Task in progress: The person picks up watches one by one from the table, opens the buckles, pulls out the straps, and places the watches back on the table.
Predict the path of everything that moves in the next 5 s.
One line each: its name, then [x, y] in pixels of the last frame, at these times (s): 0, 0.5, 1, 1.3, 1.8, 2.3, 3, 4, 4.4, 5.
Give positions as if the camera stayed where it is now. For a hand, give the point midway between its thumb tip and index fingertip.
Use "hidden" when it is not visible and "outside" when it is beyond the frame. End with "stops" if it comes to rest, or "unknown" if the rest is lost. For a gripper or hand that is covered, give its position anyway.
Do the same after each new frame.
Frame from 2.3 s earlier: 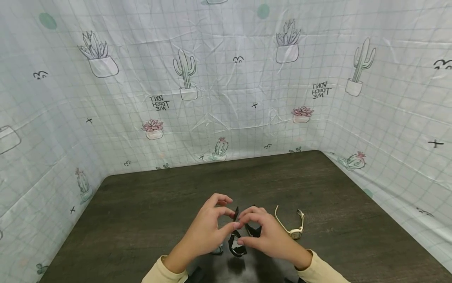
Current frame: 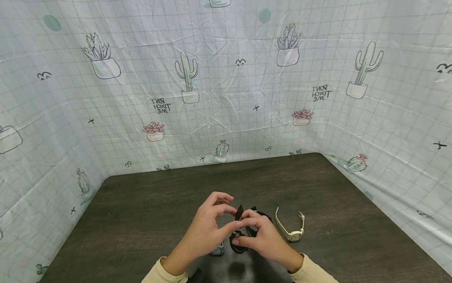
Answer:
left hand: [244, 219] [240, 239] [237, 239] [238, 242] [242, 244] [239, 246] [238, 239] stops
right hand: [235, 235] [240, 230] [245, 230] [245, 231] [242, 241] [241, 238] [240, 237] [242, 238] [244, 238] [246, 237]

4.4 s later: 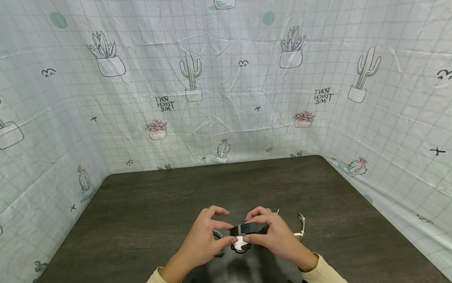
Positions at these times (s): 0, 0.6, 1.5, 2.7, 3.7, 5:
black leather-strap watch: [241, 238] [241, 237] [243, 243] [245, 254] [245, 246] [229, 220]
left hand: [239, 235] [238, 237] [242, 237] [237, 239] [230, 232] [220, 236]
right hand: [246, 236] [249, 234] [245, 231] [251, 233] [245, 228] [242, 226]

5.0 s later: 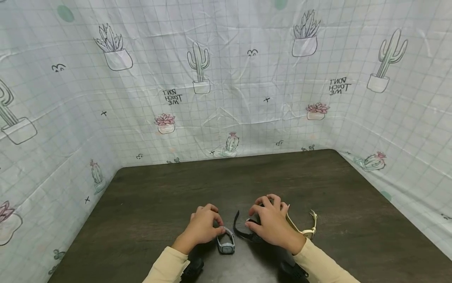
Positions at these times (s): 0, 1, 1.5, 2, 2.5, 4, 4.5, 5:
gray-blue digital watch: [226, 244] [235, 236] [240, 235] [246, 231] [247, 229] [266, 235] [270, 237] [265, 232]
left hand: [228, 230] [235, 229] [239, 231] [241, 228] [241, 227] [255, 231] stops
right hand: [251, 221] [241, 236] [247, 235] [250, 233] [253, 235] stops

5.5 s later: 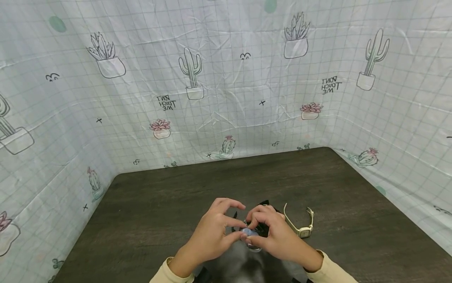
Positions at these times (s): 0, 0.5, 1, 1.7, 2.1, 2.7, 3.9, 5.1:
gray-blue digital watch: [251, 238] [250, 236] [250, 237] [247, 237] [248, 235] [248, 234] [243, 240] [240, 236]
left hand: [250, 233] [251, 238] [250, 237] [249, 237] [247, 234] [250, 235] [247, 228] [243, 224]
right hand: [252, 237] [252, 241] [250, 240] [250, 241] [249, 237] [253, 239] [244, 237] [241, 235]

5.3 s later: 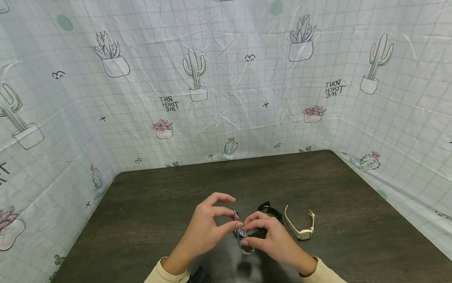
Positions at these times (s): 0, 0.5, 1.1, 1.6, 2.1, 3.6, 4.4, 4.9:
left hand: [244, 225] [243, 225] [245, 221] [245, 238] [241, 237] [243, 240] [242, 240] [240, 242]

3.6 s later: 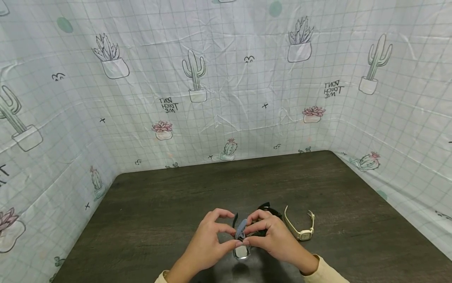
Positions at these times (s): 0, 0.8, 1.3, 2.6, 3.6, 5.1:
gray-blue digital watch: [242, 243] [238, 239] [239, 241] [237, 245] [229, 264] [218, 247]
left hand: [244, 241] [242, 241] [241, 243] [239, 242] [224, 245] [207, 232]
right hand: [246, 238] [241, 238] [244, 239] [248, 233] [246, 237] [231, 222]

